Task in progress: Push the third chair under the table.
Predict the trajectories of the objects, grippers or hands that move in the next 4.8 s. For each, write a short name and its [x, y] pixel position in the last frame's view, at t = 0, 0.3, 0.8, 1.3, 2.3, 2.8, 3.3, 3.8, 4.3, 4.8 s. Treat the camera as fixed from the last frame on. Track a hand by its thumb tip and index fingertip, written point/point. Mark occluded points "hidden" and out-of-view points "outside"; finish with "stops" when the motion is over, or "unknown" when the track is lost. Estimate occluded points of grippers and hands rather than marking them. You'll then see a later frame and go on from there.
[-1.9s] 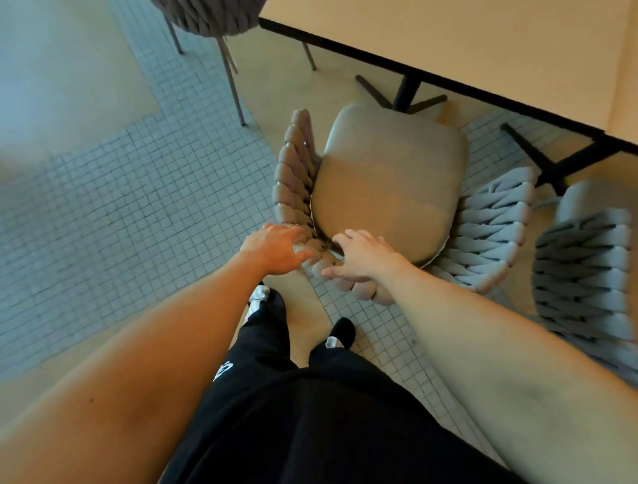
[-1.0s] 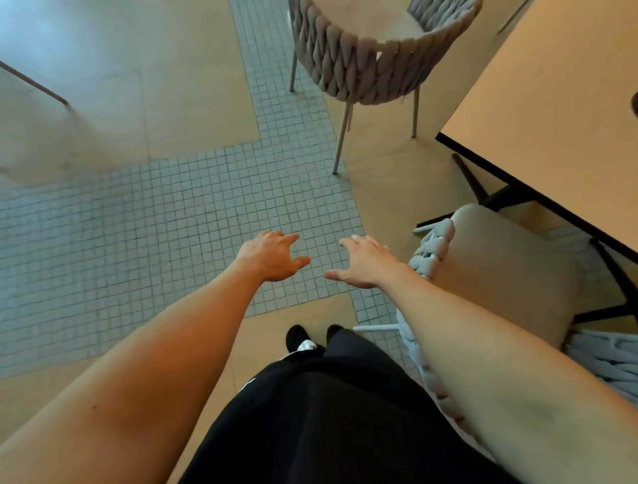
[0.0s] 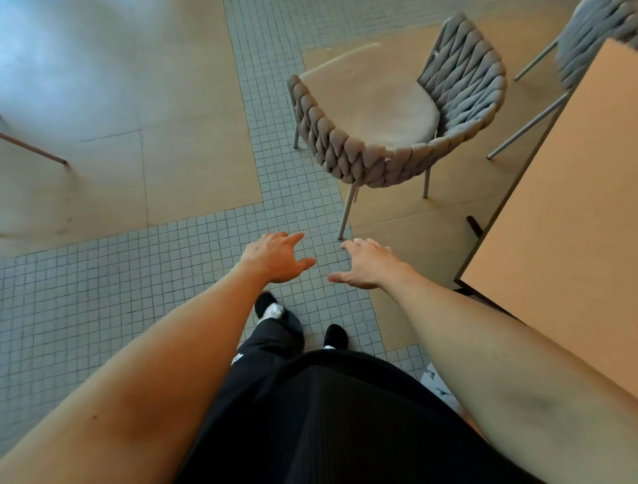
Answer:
left hand: [315, 258]/[301, 228] [300, 206]/[290, 180] [291, 146]/[295, 121] [322, 136]/[336, 110] [299, 96]/[316, 100] [305, 108]/[319, 105] [343, 138]/[356, 135] [332, 128]/[345, 132] [301, 95]/[323, 105] [327, 134]/[348, 124]
right hand: [327, 275]/[344, 242] [314, 225]/[334, 204] [307, 157]/[334, 148] [347, 142]/[368, 138] [318, 124]/[344, 134] [332, 133]/[347, 126] [383, 149]/[392, 142] [367, 142]/[377, 141] [319, 124]/[339, 129] [355, 151]/[365, 140]

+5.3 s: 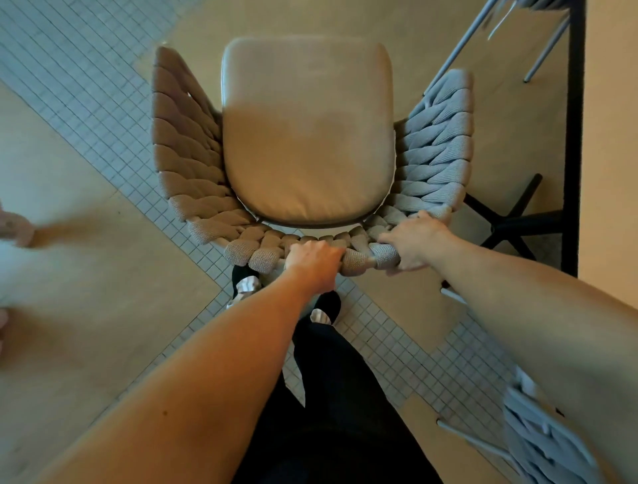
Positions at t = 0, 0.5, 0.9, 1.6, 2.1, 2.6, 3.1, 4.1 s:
grey woven-back chair: [311, 158] [312, 152] [298, 148] [297, 145] [302, 146] [309, 144] [310, 147] [308, 162]
left hand: [326, 274]/[340, 255] [281, 265]/[305, 251] [228, 246]/[256, 238] [329, 293]/[333, 252] [306, 278]/[326, 258] [246, 260]/[277, 249] [321, 302]/[319, 256] [275, 284]/[301, 264]
right hand: [384, 274]/[388, 247] [336, 291]/[349, 264] [279, 285]/[301, 259] [379, 279]/[376, 245] [362, 282]/[369, 258] [294, 291]/[317, 264] [347, 290]/[351, 257] [311, 306]/[331, 286]

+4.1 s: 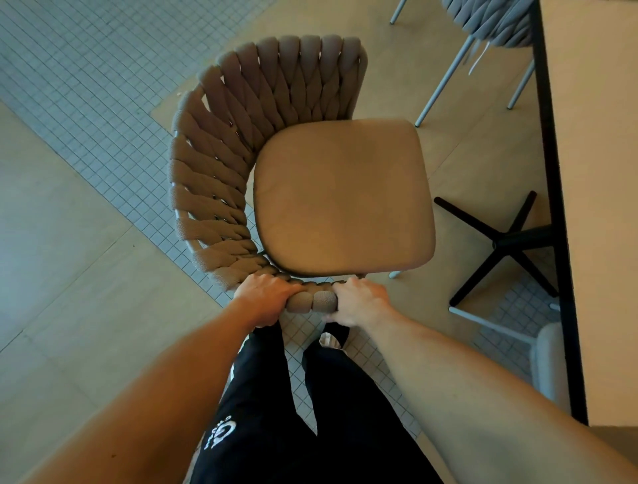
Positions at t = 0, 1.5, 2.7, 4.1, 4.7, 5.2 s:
grey woven-back chair: [311, 185] [285, 204] [204, 194] [275, 180] [303, 197] [349, 222]
left hand: [284, 299]/[308, 280] [250, 307]/[243, 270] [44, 259]/[60, 213] [144, 143]/[184, 137] [170, 162]/[197, 159] [226, 181]/[253, 182]
right hand: [319, 320]/[337, 300] [252, 321]/[278, 281] [75, 270]/[137, 231] [137, 160]/[176, 189] [170, 174]/[191, 197] [226, 195]/[240, 218]

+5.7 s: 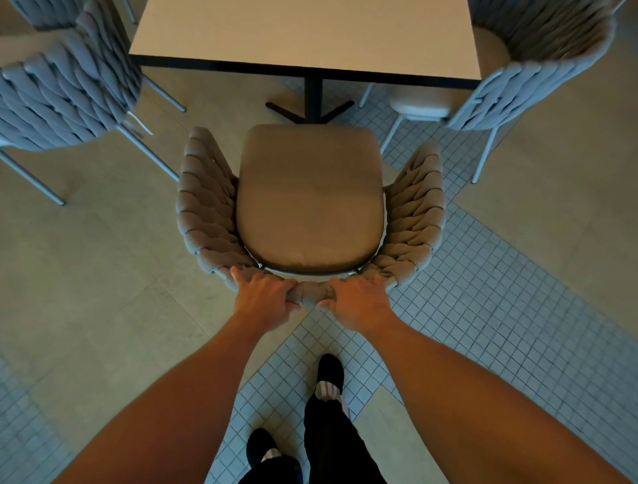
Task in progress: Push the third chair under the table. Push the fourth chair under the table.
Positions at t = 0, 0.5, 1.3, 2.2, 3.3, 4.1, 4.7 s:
grey woven-back chair: [310, 215] [314, 209] outside stops
grey woven-back chair with tag: [58, 82] [58, 82] [58, 82] [58, 82] [58, 82] [64, 67] [81, 87]
left hand: [301, 304]/[294, 287] [309, 303]/[301, 280] [238, 275]/[236, 259] outside outside outside outside
right hand: [318, 299]/[336, 292] [324, 296]/[340, 284] [292, 269]/[298, 252] outside outside outside [8, 82]/[41, 81]

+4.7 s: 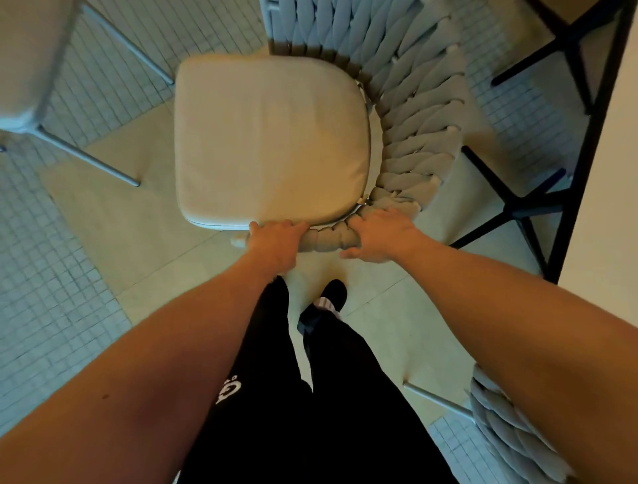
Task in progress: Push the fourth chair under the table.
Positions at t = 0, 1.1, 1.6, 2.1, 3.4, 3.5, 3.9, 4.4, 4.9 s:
grey woven-back chair with tag: [304, 135] [312, 118] [314, 116] [310, 117] [311, 124] [311, 123] [310, 122] [316, 131] [306, 124]
left hand: [285, 254]/[300, 233] [204, 207]/[224, 191] [327, 260]/[324, 233] [313, 244]/[328, 228] [310, 252]/[312, 221] [325, 249]/[327, 217] [334, 227]/[344, 213] [291, 226]/[311, 216] [232, 217]/[259, 204]
right hand: [340, 253]/[353, 228] [255, 235]/[274, 222] [361, 249]/[365, 219] [348, 247]/[364, 219] [365, 239]/[358, 212] [383, 233]/[375, 207] [383, 224]/[388, 207] [348, 240]/[353, 229] [287, 239]/[304, 222]

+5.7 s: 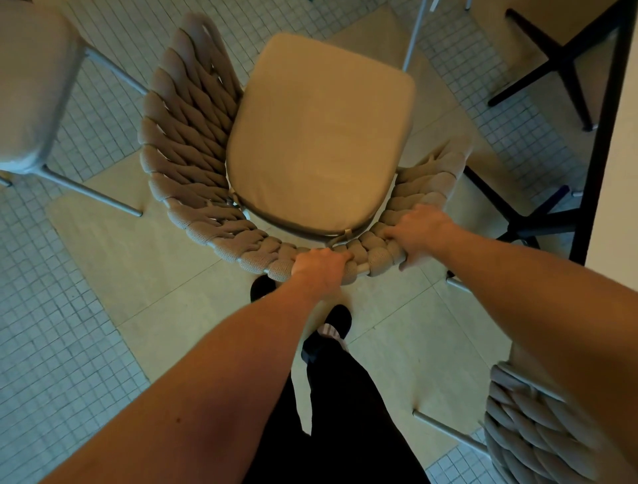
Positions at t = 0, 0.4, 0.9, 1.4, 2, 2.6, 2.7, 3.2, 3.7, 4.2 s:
grey woven-back chair with tag: [301, 155] [300, 157] [299, 151] [300, 152] [300, 152] [318, 148] [319, 147] [324, 156] [325, 156] [307, 159]
left hand: [333, 281]/[347, 261] [313, 286]/[332, 270] [235, 266]/[279, 255] [278, 309]/[285, 269] [334, 278]/[339, 264] [291, 276]/[312, 259] [272, 272]/[297, 255] [244, 245]/[270, 237] [245, 266]/[264, 230] [213, 236]/[210, 206]
right hand: [396, 270]/[390, 239] [373, 284]/[379, 255] [298, 294]/[316, 275] [326, 297]/[331, 277] [372, 281]/[382, 257] [325, 293]/[350, 276] [309, 292]/[338, 277] [273, 284]/[305, 267] [274, 282]/[304, 250] [230, 270]/[264, 234]

